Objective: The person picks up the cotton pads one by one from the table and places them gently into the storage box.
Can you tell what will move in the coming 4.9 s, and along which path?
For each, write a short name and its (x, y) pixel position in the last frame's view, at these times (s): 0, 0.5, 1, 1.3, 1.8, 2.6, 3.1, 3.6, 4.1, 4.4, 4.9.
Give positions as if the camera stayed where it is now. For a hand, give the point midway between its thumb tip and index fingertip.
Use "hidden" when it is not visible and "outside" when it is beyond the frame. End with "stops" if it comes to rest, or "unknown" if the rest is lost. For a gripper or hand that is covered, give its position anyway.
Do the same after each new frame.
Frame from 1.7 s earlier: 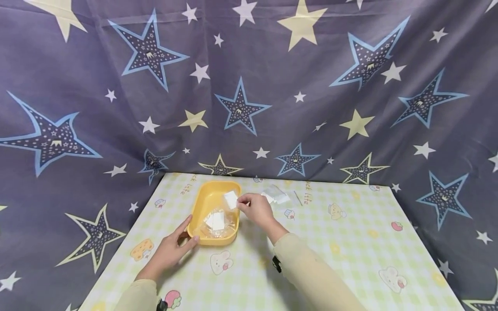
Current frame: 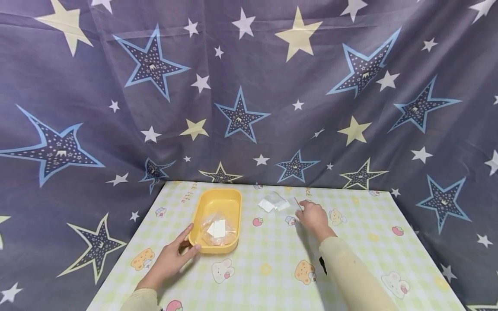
white cotton pad in clear packet: (280, 203) (280, 203) (280, 203) (285, 207) (288, 210) (291, 218) (297, 220) (296, 215) (288, 209) (281, 205) (270, 203)
right hand: (292, 206) (286, 211) (285, 213) (288, 214) (289, 214) (291, 215) (302, 211) (300, 202) (292, 197) (286, 195) (275, 194)

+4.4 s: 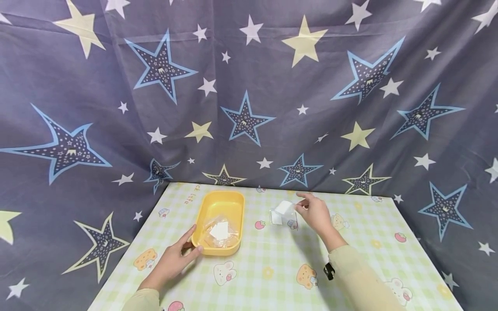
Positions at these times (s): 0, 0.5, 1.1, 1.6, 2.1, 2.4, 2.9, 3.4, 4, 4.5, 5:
white cotton pad in clear packet: (284, 208) (273, 205) (255, 209) (235, 219) (220, 229) stops
white cotton pad in clear packet: (277, 219) (277, 219) (277, 219) (277, 219) (277, 219) (277, 219) (277, 219) (280, 217) (269, 219) (237, 206) (232, 209)
right hand: (289, 198) (278, 197) (260, 201) (239, 208) (227, 214) (245, 210) (284, 214) (285, 219) (277, 211) (241, 201) (258, 209)

